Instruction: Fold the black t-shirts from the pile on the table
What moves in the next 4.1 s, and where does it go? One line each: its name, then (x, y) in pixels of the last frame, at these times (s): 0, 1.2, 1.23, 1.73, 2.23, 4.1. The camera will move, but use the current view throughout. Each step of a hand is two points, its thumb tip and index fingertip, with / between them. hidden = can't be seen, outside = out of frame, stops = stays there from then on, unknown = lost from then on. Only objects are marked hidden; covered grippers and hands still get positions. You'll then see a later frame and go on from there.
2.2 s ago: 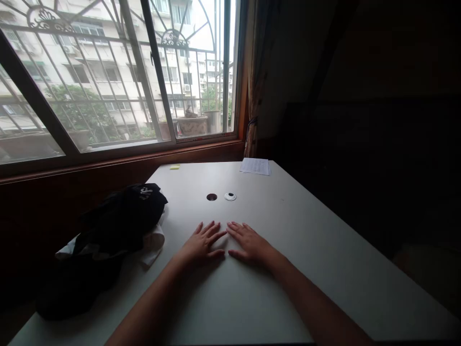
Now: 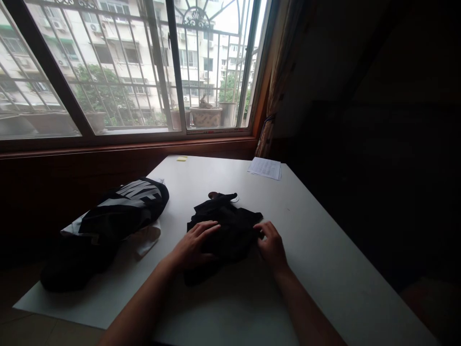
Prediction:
black t-shirt with white 'Life' print: (223, 235) (217, 244) (217, 244) (222, 244) (229, 249) (240, 250)
left hand: (216, 256)/(220, 226) (184, 217)/(185, 214) (183, 217)/(185, 214) (205, 235)/(207, 233) (211, 248)/(217, 233) (161, 161)/(164, 158)
right hand: (259, 234)/(253, 231) (247, 243)/(238, 233) (248, 242)/(239, 232) (246, 235)/(241, 217) (249, 239)/(247, 229) (307, 171)/(301, 165)

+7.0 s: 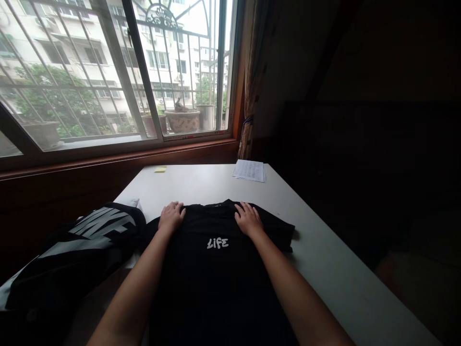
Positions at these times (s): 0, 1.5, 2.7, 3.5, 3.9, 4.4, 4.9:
black t-shirt with white 'Life' print: (219, 275) (230, 300) (237, 292) stops
left hand: (185, 209)/(183, 204) (183, 233)/(183, 225) (203, 218)/(202, 216) (232, 233)/(230, 219) (229, 237)/(229, 220) (230, 233)/(227, 219) (229, 233)/(225, 218)
right hand: (236, 213)/(236, 205) (261, 236)/(261, 224) (245, 215)/(248, 214) (244, 210)/(246, 210) (234, 225)/(231, 221) (235, 228)/(231, 217) (233, 229)/(229, 218)

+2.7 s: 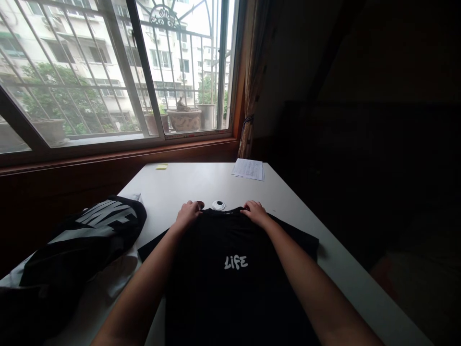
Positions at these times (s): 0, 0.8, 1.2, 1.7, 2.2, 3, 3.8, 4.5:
left hand: (201, 213)/(200, 211) (228, 227)/(227, 214) (226, 230)/(226, 215) (226, 227)/(224, 214) (225, 227)/(222, 213) (224, 216)/(223, 206) (222, 217)/(219, 209) (222, 218)/(220, 209)
right hand: (242, 211)/(245, 210) (241, 206)/(243, 206) (231, 219)/(228, 216) (231, 223)/(228, 212) (229, 224)/(226, 213) (226, 216)/(226, 206) (228, 216)/(226, 209) (228, 217)/(226, 210)

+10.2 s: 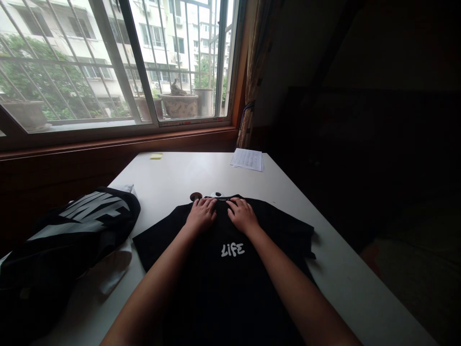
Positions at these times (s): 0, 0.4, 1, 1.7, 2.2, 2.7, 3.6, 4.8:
black t-shirt with white 'Life' print: (230, 273) (230, 273) (230, 273) (230, 273) (230, 273) (230, 273) (242, 276) (225, 276)
left hand: (216, 211)/(218, 200) (217, 211)/(218, 199) (216, 211)/(219, 201) (216, 211)/(219, 201) (216, 211)/(219, 201) (171, 222)/(173, 209) (147, 234)/(149, 222) (231, 228)/(237, 221)
right hand: (229, 210)/(226, 202) (229, 209)/(226, 202) (229, 210)/(226, 202) (229, 210)/(226, 202) (260, 212)/(255, 205) (270, 212)/(265, 204) (272, 212)/(266, 202) (248, 210)/(245, 202)

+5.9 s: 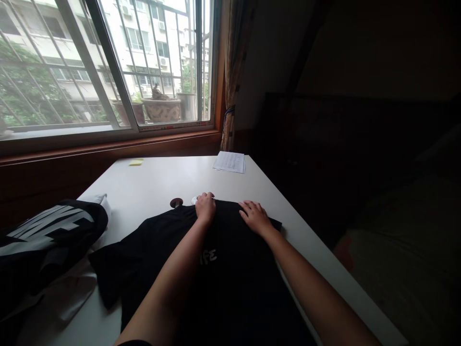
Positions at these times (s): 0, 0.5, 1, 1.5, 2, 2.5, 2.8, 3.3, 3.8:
left hand: (213, 199)/(214, 198) (214, 200)/(213, 197) (214, 200)/(212, 198) (214, 199)/(213, 199) (210, 198)/(212, 194) (155, 251)/(159, 233) (156, 241)/(157, 224) (154, 227)/(155, 214) unknown
right hand: (241, 212)/(239, 204) (264, 213)/(263, 207) (272, 220)/(275, 221) (272, 213)/(273, 215) (271, 214)/(271, 214) (269, 213)/(266, 212) (228, 224)/(224, 216) (214, 218)/(216, 206) (211, 205)/(211, 195)

